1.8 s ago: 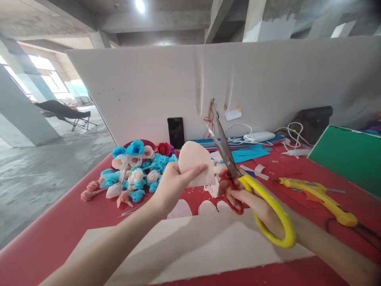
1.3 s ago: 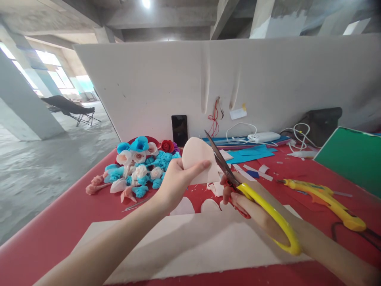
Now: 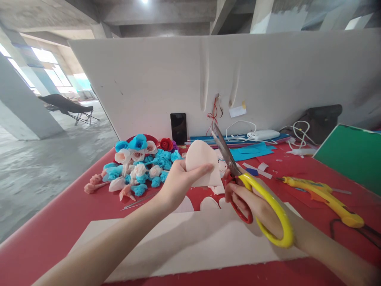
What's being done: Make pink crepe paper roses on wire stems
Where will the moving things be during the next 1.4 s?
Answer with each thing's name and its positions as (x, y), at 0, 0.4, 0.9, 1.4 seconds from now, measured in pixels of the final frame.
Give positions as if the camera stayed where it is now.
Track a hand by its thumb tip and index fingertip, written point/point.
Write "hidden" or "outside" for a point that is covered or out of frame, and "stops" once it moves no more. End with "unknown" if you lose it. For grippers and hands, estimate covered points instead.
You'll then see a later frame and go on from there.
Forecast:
scissors with yellow and red handles: (239, 176) (248, 168) (257, 160) (259, 162)
pink crepe paper petal stack: (202, 163) (209, 167) (228, 188) (228, 187)
left hand: (215, 164)/(213, 172) (218, 167)/(222, 174) (223, 192)/(219, 202) (225, 194)/(223, 210)
right hand: (227, 181)/(222, 186) (224, 184)/(226, 169) (236, 170)/(240, 164) (237, 169)/(240, 166)

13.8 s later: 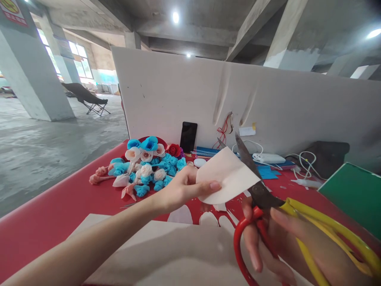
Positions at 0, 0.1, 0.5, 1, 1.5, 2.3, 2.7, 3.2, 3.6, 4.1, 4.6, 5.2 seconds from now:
scissors with yellow and red handles: (275, 207) (274, 207) (264, 185) (234, 201) (225, 198) stops
pink crepe paper petal stack: (226, 175) (226, 175) (219, 167) (221, 170) (245, 189) (248, 210) (256, 208) (258, 220) (258, 221) (260, 221) (261, 221) (245, 218)
left hand: (221, 185)/(209, 209) (221, 183)/(210, 207) (219, 175)/(209, 195) (220, 176)/(217, 195) (238, 199)/(236, 213) (233, 198)/(249, 204) (238, 208)/(252, 222) (234, 196)/(251, 213) (236, 199)/(251, 220) (230, 205)/(244, 227) (235, 208)/(250, 228) (237, 214)/(248, 216)
right hand: (264, 204)/(250, 251) (263, 202)/(246, 234) (250, 184)/(248, 208) (240, 194)/(235, 186) (242, 199)/(235, 197) (239, 211)/(235, 228) (241, 214)/(235, 227) (249, 214)/(232, 218) (243, 219)/(230, 224) (242, 218)/(224, 196) (246, 216)/(235, 219) (242, 218)/(236, 222)

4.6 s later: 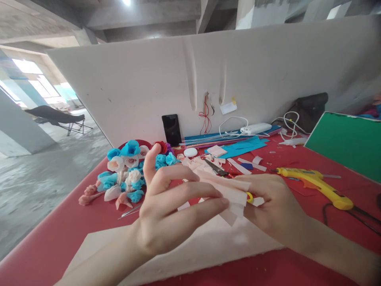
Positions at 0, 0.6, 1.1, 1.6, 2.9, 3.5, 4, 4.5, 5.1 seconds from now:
pink crepe paper petal stack: (231, 199) (221, 198) (220, 175) (214, 185) (173, 217) (177, 219) (177, 220) (175, 215) (175, 215)
long pink crepe paper sheet: (202, 246) (202, 246) (202, 246) (202, 246) hidden (184, 259) (189, 260) (195, 260) (181, 256)
left hand: (209, 191)/(224, 208) (216, 196)/(226, 195) (208, 191)/(210, 190) (173, 270)/(187, 264) unknown
right hand: (225, 195)/(215, 201) (226, 196)/(222, 202) (230, 164)/(230, 169) (225, 177)/(229, 184) (180, 206)/(186, 205) (182, 205)/(189, 203) (181, 208)/(185, 209) (188, 199)/(180, 205) (194, 209)/(186, 222)

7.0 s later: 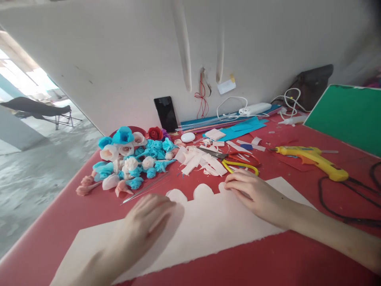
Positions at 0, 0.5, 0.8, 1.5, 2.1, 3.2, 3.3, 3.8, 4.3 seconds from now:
thin wire stem: hidden hidden hidden hidden (232, 203) (246, 195) (245, 198) (239, 196) (235, 194)
left hand: (165, 213)/(176, 207) (151, 186)/(152, 198) (153, 181)/(154, 193) (146, 186)/(150, 200) (220, 178)/(221, 184) (206, 229)/(223, 206) (200, 233)/(219, 209) (197, 186)/(209, 180) (210, 194)/(215, 194)
right hand: (234, 187)/(223, 191) (236, 191)/(225, 192) (235, 191)/(226, 191) (236, 193)/(226, 194) (231, 194)/(221, 197) (236, 187)/(235, 195) (235, 189)/(234, 198) (236, 195)/(232, 201) (235, 194)/(231, 200)

